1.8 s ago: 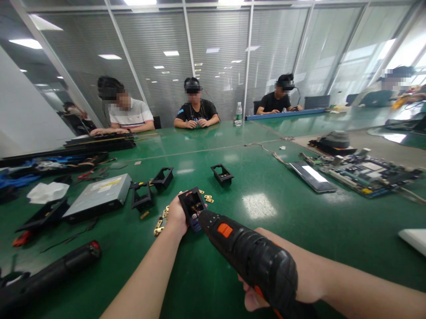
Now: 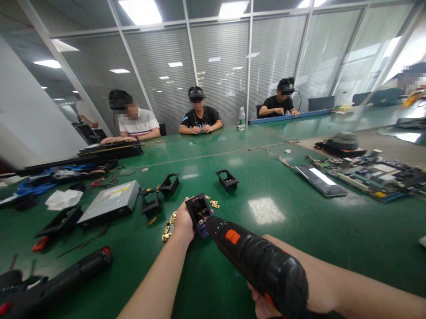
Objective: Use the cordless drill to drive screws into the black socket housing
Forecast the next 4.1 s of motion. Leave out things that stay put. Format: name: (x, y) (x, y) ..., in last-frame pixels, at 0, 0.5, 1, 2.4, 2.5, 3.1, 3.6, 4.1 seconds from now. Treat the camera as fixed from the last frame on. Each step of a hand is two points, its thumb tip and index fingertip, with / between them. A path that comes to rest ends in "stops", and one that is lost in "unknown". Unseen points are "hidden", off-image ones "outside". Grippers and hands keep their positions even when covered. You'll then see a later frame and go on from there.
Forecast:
right hand: outside/(283, 297) outside/(280, 301) outside/(281, 300) outside/(274, 299) outside/(276, 301) outside/(275, 299) outside/(276, 299) outside/(282, 301)

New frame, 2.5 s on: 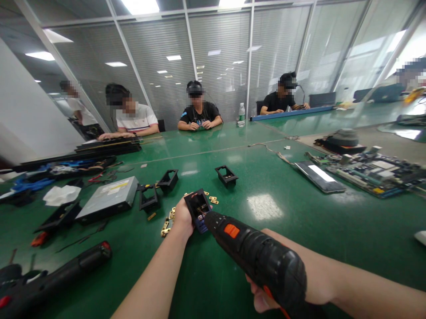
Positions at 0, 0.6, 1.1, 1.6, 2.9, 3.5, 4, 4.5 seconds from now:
black and orange cordless drill: (260, 261) (261, 257) (260, 257) (259, 258) (259, 261) (266, 264) (262, 264) (254, 268)
right hand: outside/(273, 293) outside/(273, 291) outside/(274, 291) outside/(279, 293) outside/(252, 283) (258, 303)/(255, 274) (263, 305)/(251, 277) outside/(250, 282)

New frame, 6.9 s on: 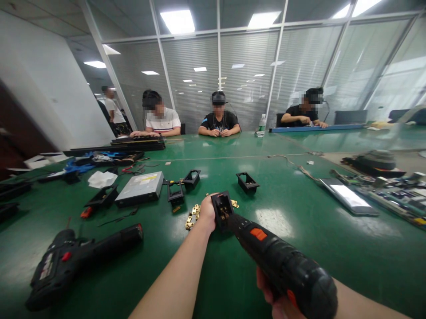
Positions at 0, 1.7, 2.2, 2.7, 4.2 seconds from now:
right hand: (285, 318)/(270, 286) outside/(278, 298) outside/(280, 299) (287, 316)/(270, 278) (280, 303)/(272, 290)

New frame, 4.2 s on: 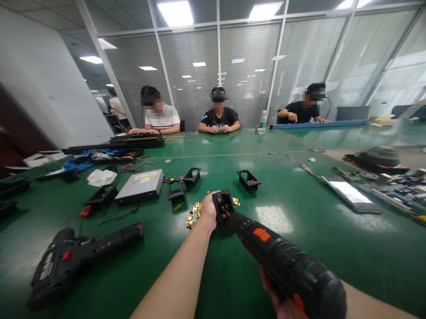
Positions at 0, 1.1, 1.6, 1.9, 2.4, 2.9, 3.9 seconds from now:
right hand: (284, 305)/(275, 291) (286, 300)/(274, 291) (268, 279)/(260, 274) (280, 278)/(266, 266) (279, 282)/(263, 266) (279, 282)/(264, 267) (266, 245)/(255, 242)

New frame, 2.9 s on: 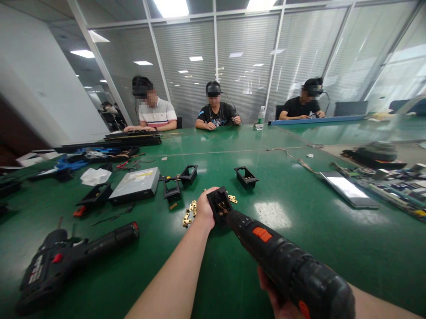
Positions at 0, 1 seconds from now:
right hand: (275, 284)/(261, 267) (262, 245)/(251, 242)

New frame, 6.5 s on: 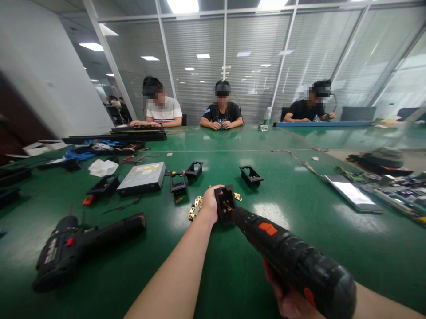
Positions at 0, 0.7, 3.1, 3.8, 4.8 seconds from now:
black and orange cordless drill: (295, 260) (294, 259) (275, 264) (272, 263) (278, 265)
right hand: (283, 273)/(280, 275) (279, 265)/(264, 252) (277, 310)/(278, 300) outside/(287, 298) (279, 317)/(274, 300)

